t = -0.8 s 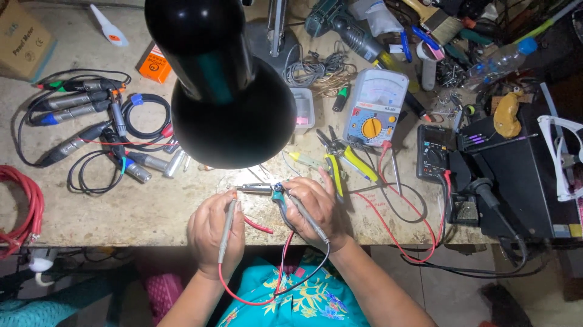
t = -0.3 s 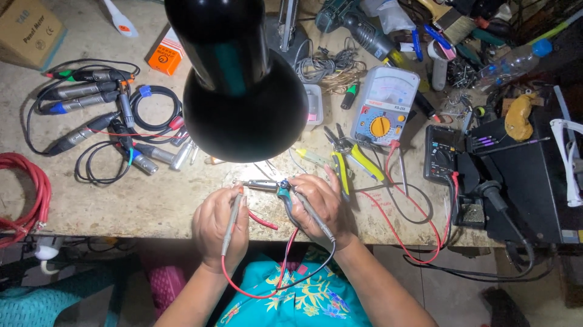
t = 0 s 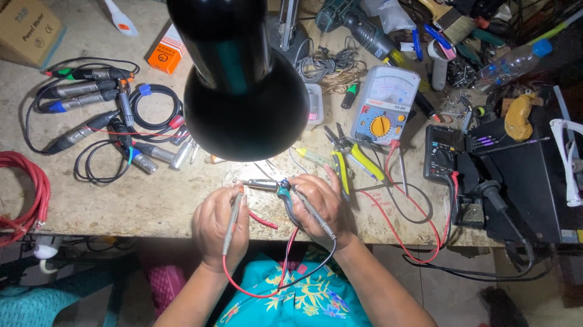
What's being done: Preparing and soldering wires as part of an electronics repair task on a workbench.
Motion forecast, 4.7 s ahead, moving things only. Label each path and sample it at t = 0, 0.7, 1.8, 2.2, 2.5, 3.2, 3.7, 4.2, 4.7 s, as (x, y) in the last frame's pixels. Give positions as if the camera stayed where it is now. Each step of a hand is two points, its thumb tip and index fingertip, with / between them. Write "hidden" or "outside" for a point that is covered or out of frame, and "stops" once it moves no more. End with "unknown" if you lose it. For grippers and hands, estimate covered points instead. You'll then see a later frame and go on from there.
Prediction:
grey test probe with red lead: (231, 224) (222, 224) (227, 224) (225, 231) (277, 270) (382, 204) (369, 203) stops
grey test probe with black lead: (315, 214) (315, 214) (316, 214) (320, 223) (313, 288) (402, 221) (396, 212) stops
left hand: (242, 201)/(237, 190) (244, 199)/(237, 192) (245, 199)/(239, 193) (244, 202)/(237, 192) (281, 226)/(282, 211) (224, 184)/(219, 170) (264, 182)/(265, 174) (277, 182)/(277, 179) (271, 179)/(271, 177)
right hand: (295, 202)/(292, 189) (291, 198)/(295, 194) (290, 198)/(295, 194) (299, 207)/(303, 192) (287, 271)/(284, 252) (407, 201)/(385, 189) (322, 215)/(322, 208) (283, 190)/(291, 181) (283, 185)/(283, 182)

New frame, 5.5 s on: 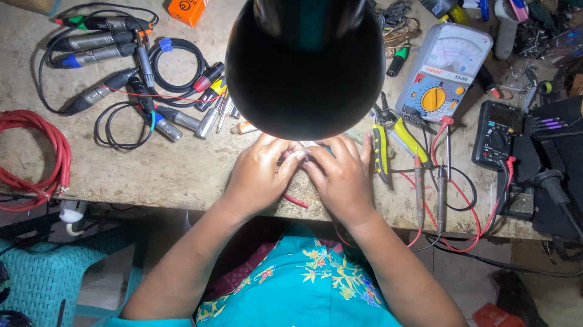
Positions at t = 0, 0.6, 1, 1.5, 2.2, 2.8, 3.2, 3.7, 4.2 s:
teal-handled long-nose pliers: (306, 158) (310, 169) (311, 169) (309, 169) (313, 168) (329, 153) (323, 152) stops
left hand: (298, 156)/(294, 154) (301, 171)/(295, 173) (301, 171)/(297, 172) (299, 177)/(298, 170) (305, 170)/(305, 166) (320, 154)/(317, 151) (316, 146)/(314, 143) (320, 148)/(316, 143) (319, 148)/(316, 157)
right hand: (305, 164)/(307, 151) (309, 176)/(310, 162) (310, 175)/(316, 166) (310, 173)/(313, 164) (310, 174)/(316, 167) (329, 157)/(334, 152) (325, 154)/(330, 150) stops

